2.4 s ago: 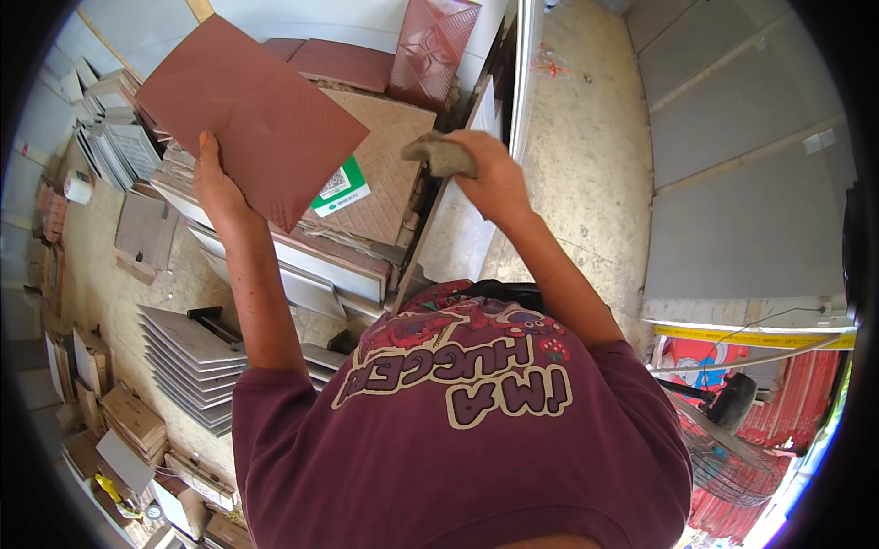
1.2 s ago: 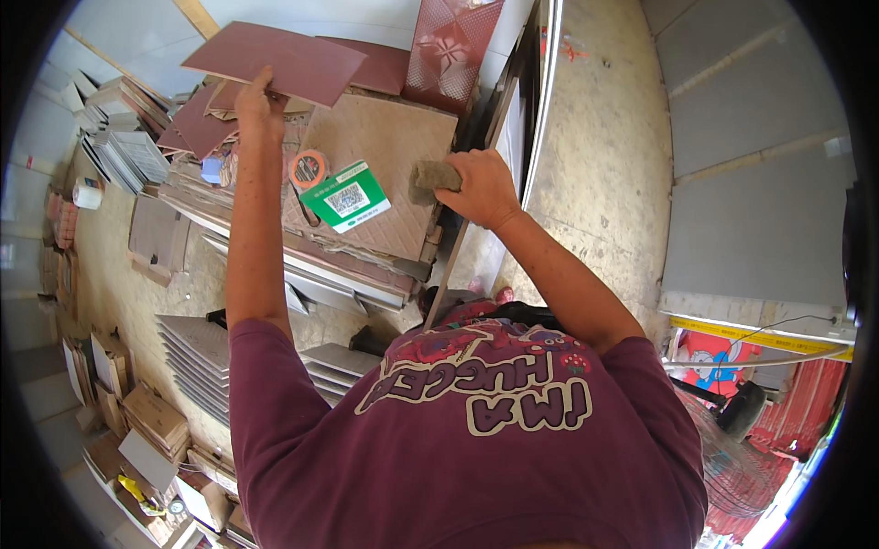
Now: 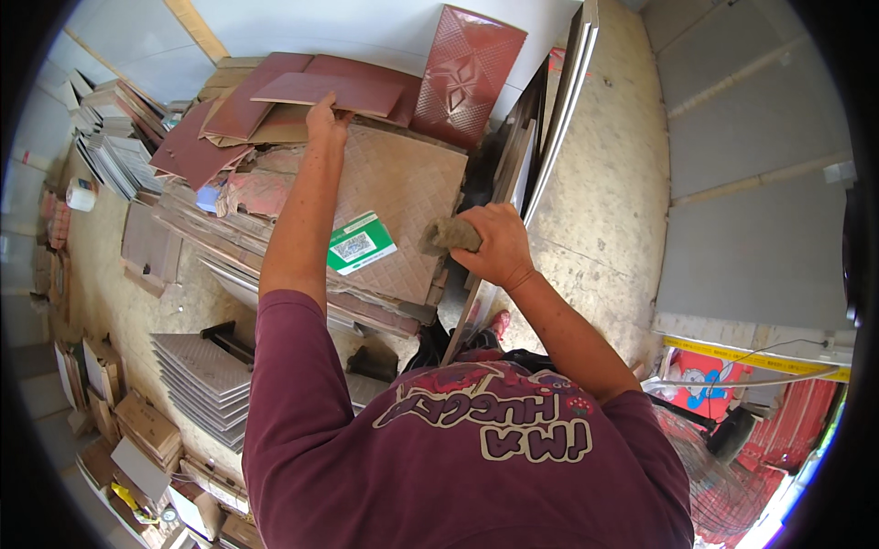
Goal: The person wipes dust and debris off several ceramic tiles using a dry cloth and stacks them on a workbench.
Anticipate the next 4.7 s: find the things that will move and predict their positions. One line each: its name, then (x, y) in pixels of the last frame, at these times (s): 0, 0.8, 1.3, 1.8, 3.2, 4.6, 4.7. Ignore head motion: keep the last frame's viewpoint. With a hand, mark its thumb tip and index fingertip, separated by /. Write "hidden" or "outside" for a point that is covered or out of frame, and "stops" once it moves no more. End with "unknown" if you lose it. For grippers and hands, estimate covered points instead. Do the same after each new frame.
reddish-brown ceramic tile: (330, 92) (346, 83) (350, 84) (352, 86) stops
reddish-brown ceramic tile: (249, 99) (249, 99) (249, 99) (249, 99) (252, 90) (263, 87) (263, 88)
left hand: (332, 90)/(333, 89) (349, 90)/(350, 85) (359, 95)/(364, 94) (363, 99)/(364, 106) (253, 134)/(238, 126) (272, 130)/(264, 132) (275, 130)/(266, 130)

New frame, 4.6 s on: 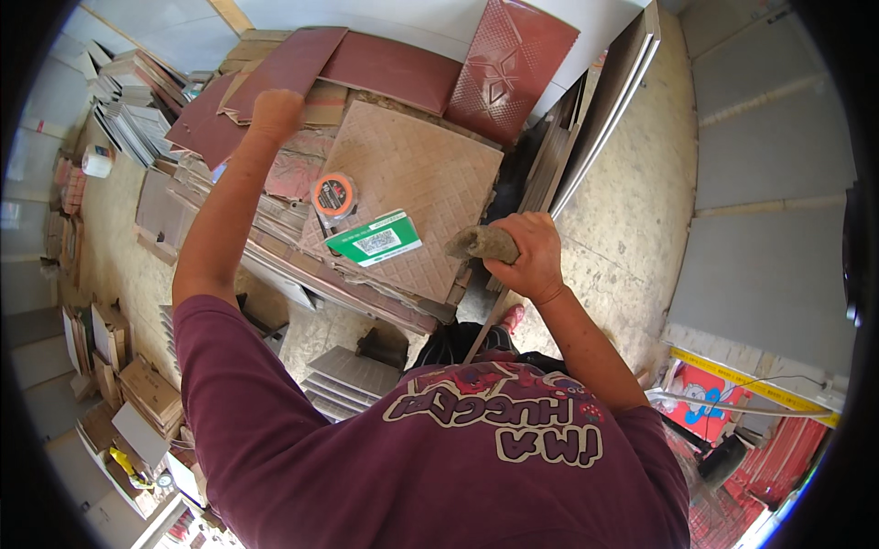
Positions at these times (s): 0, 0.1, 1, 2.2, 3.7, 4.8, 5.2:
reddish-brown ceramic tile: (286, 73) (286, 73) (295, 74) (304, 70) (536, 241) (519, 231) (549, 291)
gray-brown cloth: (483, 243) (482, 244) (485, 248) (483, 245) (526, 311) (526, 333) (634, 248)
left hand: (296, 108)/(288, 111) (299, 108)/(289, 108) (286, 87)/(270, 69) (291, 65)/(292, 59) (486, 308)/(495, 284) (482, 322)/(485, 292) (518, 351)/(525, 322)
right hand: (489, 257)/(494, 232) (489, 257)/(495, 232) (490, 260)/(495, 237) (489, 260)/(495, 236) (503, 367)/(506, 325) (524, 379)/(540, 337) (593, 305)/(665, 253)

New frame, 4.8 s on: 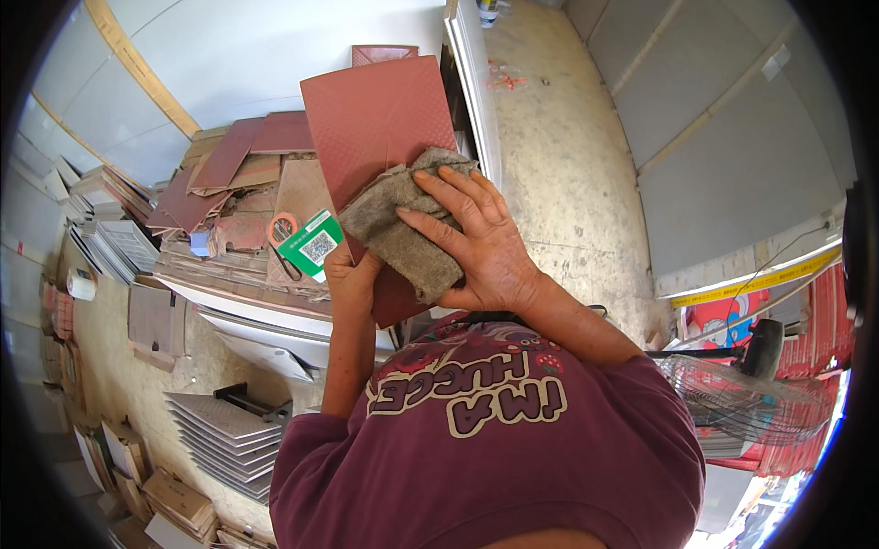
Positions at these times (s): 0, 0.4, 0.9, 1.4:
reddish-brown ceramic tile: (391, 176) (429, 206) (419, 194) (373, 170)
gray-brown cloth: (405, 224) (413, 111) (384, 177) (400, 181)
left hand: (384, 243)/(380, 223) (415, 252)/(415, 231) (405, 255)/(399, 233) (371, 228)/(369, 213)
right hand: (438, 281)/(406, 212) (436, 176)/(418, 95) (399, 234)/(361, 154) (413, 251)/(403, 160)

